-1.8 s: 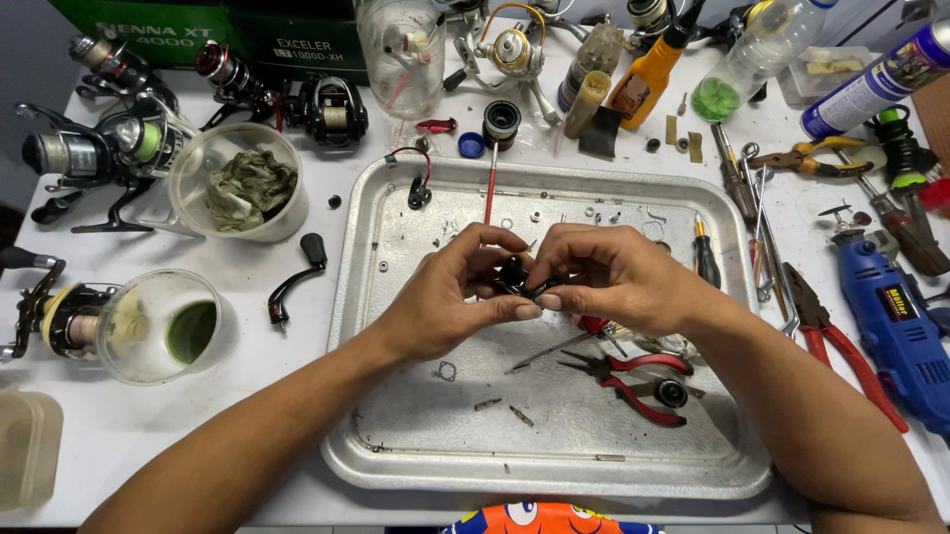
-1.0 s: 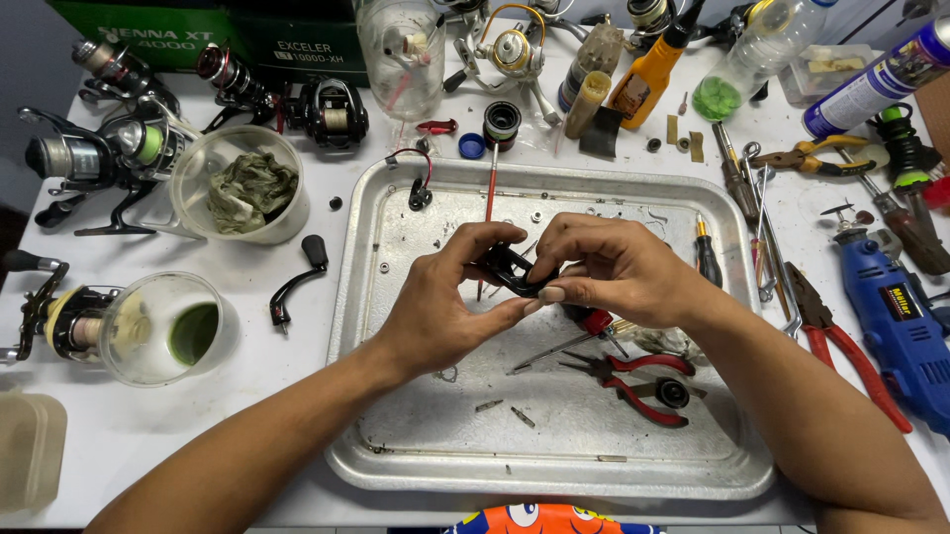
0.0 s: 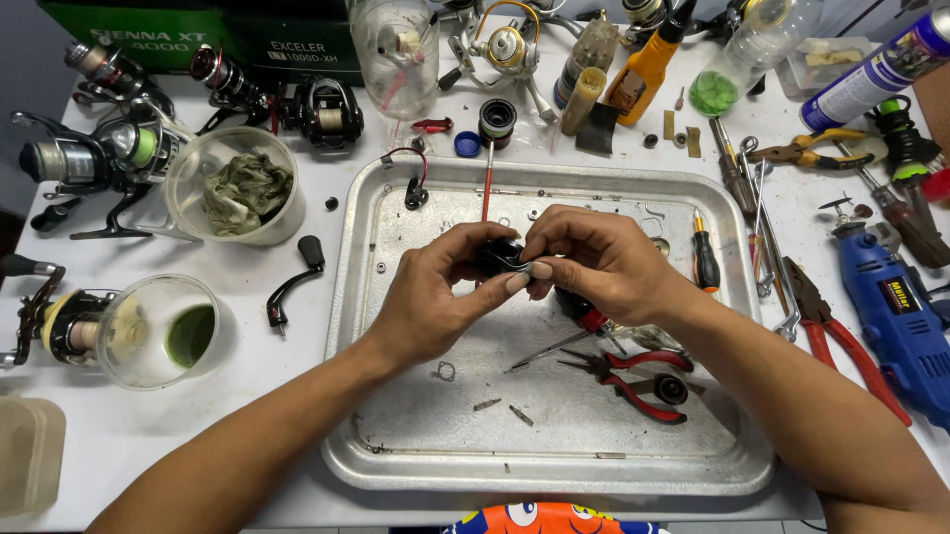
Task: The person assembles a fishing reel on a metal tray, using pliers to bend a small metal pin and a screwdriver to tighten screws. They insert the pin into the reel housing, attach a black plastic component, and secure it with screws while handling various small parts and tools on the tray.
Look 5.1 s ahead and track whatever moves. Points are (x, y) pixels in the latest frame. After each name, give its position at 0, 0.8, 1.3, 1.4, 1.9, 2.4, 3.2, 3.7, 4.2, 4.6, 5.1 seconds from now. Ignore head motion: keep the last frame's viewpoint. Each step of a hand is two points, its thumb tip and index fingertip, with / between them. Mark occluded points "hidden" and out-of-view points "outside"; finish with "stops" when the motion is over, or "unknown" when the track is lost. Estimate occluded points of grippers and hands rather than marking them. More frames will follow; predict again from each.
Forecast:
black plastic reel rotor: (503, 258) (516, 273) (519, 276) (515, 275) (525, 278) (520, 297) (523, 316) (527, 319) (531, 315) (513, 266) (508, 273)
left hand: (522, 285)/(513, 235) (521, 289)/(526, 244) (527, 310)/(530, 251) (529, 308)/(527, 257) (509, 276)/(520, 256) (501, 271)/(535, 280) (509, 289)/(535, 295) (510, 288)/(538, 296) (513, 301)/(526, 290) (502, 275)/(506, 253) (490, 264)/(500, 259)
right hand: (534, 265)/(527, 261) (546, 279)/(536, 273) (540, 291)/(538, 280) (538, 295)/(534, 285) (547, 267)/(520, 246) (532, 287)/(518, 256) (540, 288)/(523, 282) (545, 289)/(527, 292) (541, 299)/(525, 298) (519, 305)/(516, 234) (519, 294)/(520, 251)

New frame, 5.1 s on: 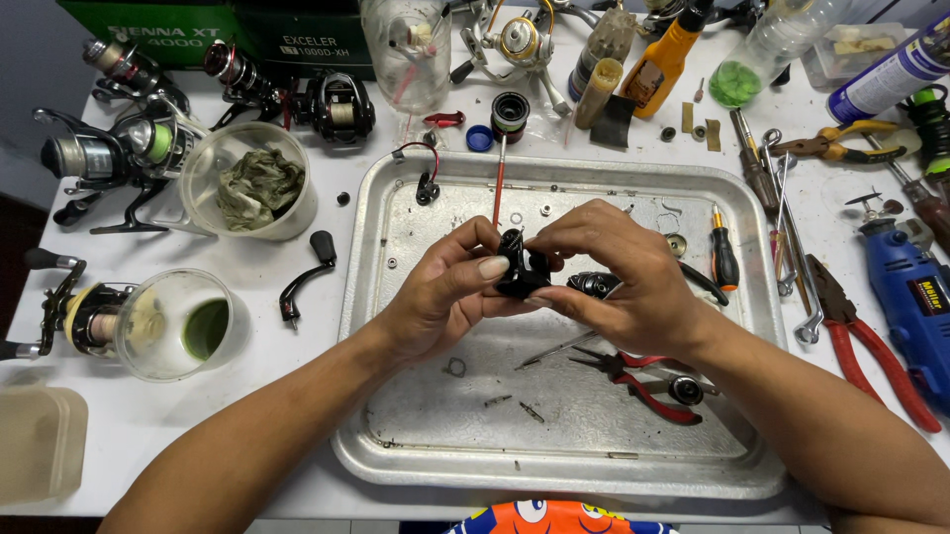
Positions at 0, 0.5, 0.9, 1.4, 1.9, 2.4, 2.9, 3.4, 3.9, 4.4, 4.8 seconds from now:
black plastic reel rotor: (520, 268) (520, 268) (524, 260) (530, 260) (530, 259) (527, 253) (529, 259) (528, 265) (533, 259) (526, 249) (520, 243)
left hand: (501, 260)/(512, 255) (506, 267)/(508, 254) (509, 271)/(506, 245) (526, 285)/(513, 250) (517, 267)/(508, 249) (528, 278)/(508, 246) (535, 288)/(515, 253) (538, 295)/(523, 253) (536, 286)/(524, 252) (532, 275)/(516, 243) (532, 268)/(524, 208)
right hand: (531, 290)/(532, 247) (530, 292)/(531, 248) (536, 281)/(530, 238) (531, 287)/(529, 248) (537, 281)/(531, 239) (536, 280)/(538, 224) (559, 247)/(555, 231) (560, 247)/(557, 247) (559, 241)/(554, 239) (552, 240)/(544, 230) (547, 242)/(539, 227)

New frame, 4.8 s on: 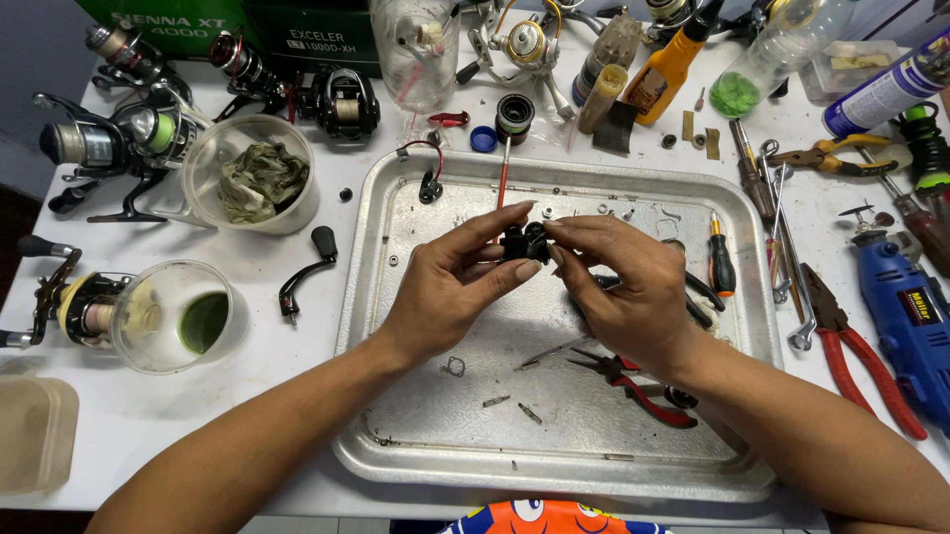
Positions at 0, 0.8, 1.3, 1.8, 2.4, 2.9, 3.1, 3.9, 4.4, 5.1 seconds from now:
black plastic reel rotor: (527, 245) (536, 248) (537, 254) (538, 253) (537, 247) (517, 245) (516, 241) (500, 218) (511, 227) (514, 230)
left hand: (538, 269)/(531, 210) (539, 271)/(536, 220) (538, 272)/(538, 220) (539, 271)/(538, 220) (543, 271)/(540, 214) (519, 257)/(527, 204) (518, 253)/(530, 214) (488, 225)/(493, 197) (505, 232)/(508, 200) (509, 235)/(513, 202)
right hand: (554, 244)/(547, 229) (563, 244)/(555, 230) (557, 253)/(550, 243) (560, 254)/(549, 240) (567, 241)/(555, 220) (563, 230)/(555, 207) (560, 224)/(559, 205) (672, 145)/(676, 136) (662, 200)/(653, 189) (648, 207)/(628, 200)

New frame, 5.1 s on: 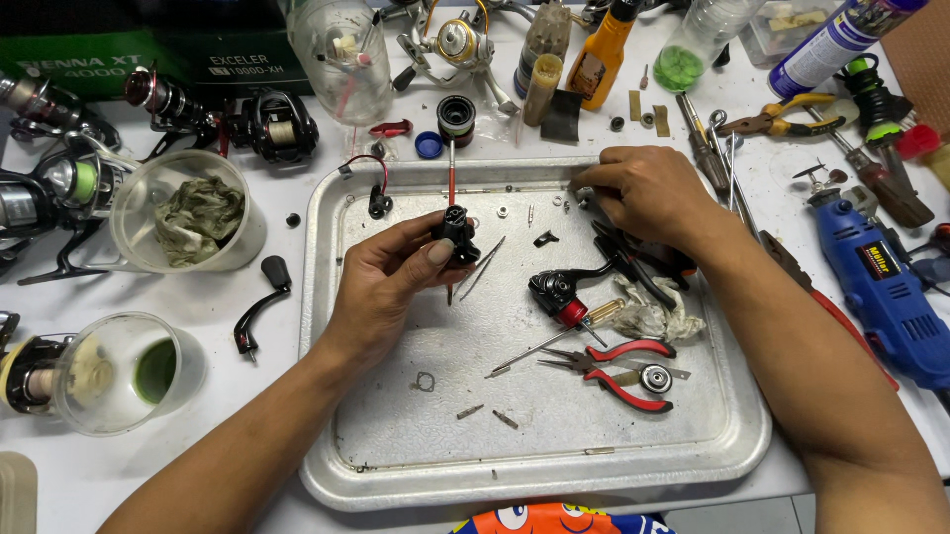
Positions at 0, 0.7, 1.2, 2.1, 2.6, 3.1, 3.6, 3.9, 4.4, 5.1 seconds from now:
black plastic reel rotor: (456, 237) (454, 237) (460, 236) (461, 239) (461, 238) (464, 240) (464, 240) (469, 244) (471, 245) (480, 260)
left hand: (450, 244)/(453, 209) (448, 245)/(452, 209) (453, 244)/(455, 211) (454, 249)/(458, 216) (453, 248)/(459, 217) (453, 249)/(457, 217) (458, 253)/(462, 219) (464, 258)/(468, 222) (466, 262)/(468, 223) (482, 287)/(480, 239)
right hand: (599, 193)/(579, 188) (597, 188)/(581, 185) (595, 182)/(575, 173) (604, 179)/(593, 166) (592, 191)/(575, 174) (586, 191)/(569, 179) (580, 189)/(577, 176) (567, 191)/(563, 181) (590, 228)/(586, 206) (576, 229)/(577, 208)

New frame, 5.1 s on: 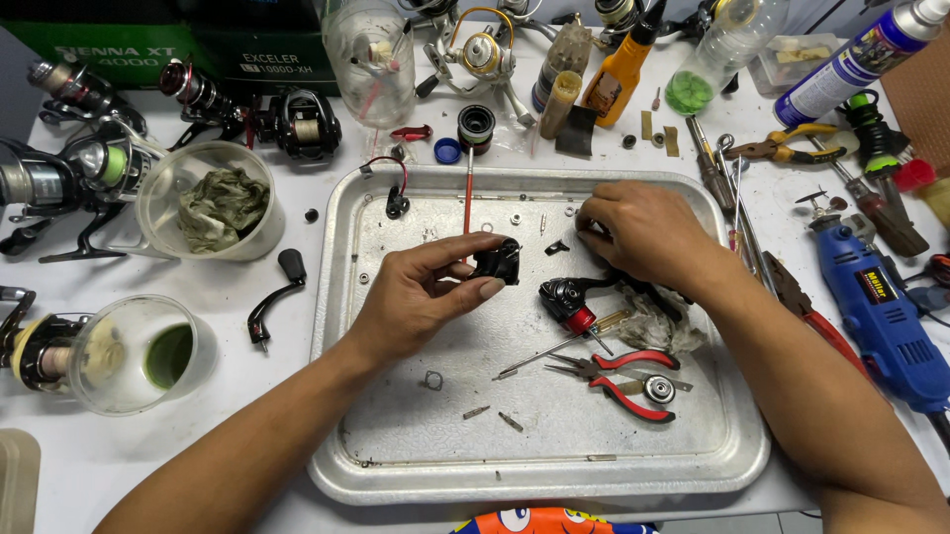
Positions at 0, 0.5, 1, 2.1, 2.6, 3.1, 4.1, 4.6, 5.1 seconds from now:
black plastic reel rotor: (499, 263) (506, 270) (503, 271) (507, 293) (508, 294) (510, 292) (519, 299) (515, 285) (498, 263)
left hand: (500, 289)/(499, 243) (507, 295)/(506, 247) (507, 293)/(507, 245) (517, 313)/(522, 269) (512, 313)/(520, 267) (512, 316)/(518, 274) (521, 323)/(526, 285) (505, 303)/(515, 270) (489, 280)/(496, 243)
right hand: (587, 241)/(590, 220) (547, 287)/(543, 278) (536, 271)/(541, 285) (540, 297)/(542, 291) (543, 302)/(540, 287) (525, 300)/(533, 283) (530, 327)/(534, 264) (553, 281)/(563, 237) (605, 330)/(636, 327)

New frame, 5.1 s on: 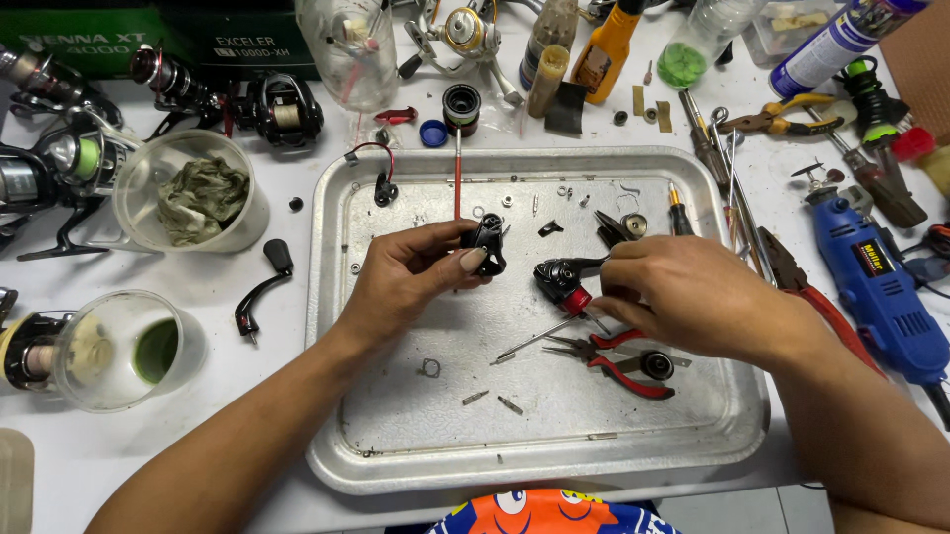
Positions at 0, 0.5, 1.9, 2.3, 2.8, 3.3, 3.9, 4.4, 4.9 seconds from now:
black plastic reel rotor: (484, 245) (476, 239) (485, 247) (486, 247) (486, 248) (487, 250) (484, 251) (480, 250) (459, 222)
black and orange screwdriver: (678, 215) (678, 215) (573, 264) (566, 272) (562, 269) (562, 274) (560, 281) (551, 292) (575, 227)
left hand: (475, 263)/(482, 225) (465, 254)/(472, 219) (482, 273)/(486, 231) (483, 271)/(486, 231) (485, 271)/(488, 231) (486, 274)/(489, 233) (491, 279)/(488, 234) (489, 278)/(483, 228) (462, 245)/(454, 205)
right hand: (596, 310)/(628, 306) (692, 224)/(703, 218) (577, 285)/(589, 252) (570, 288)/(574, 255) (564, 282)/(568, 256) (564, 290)/(571, 262) (563, 298)/(565, 266) (542, 302)/(540, 278) (588, 250)/(565, 209)

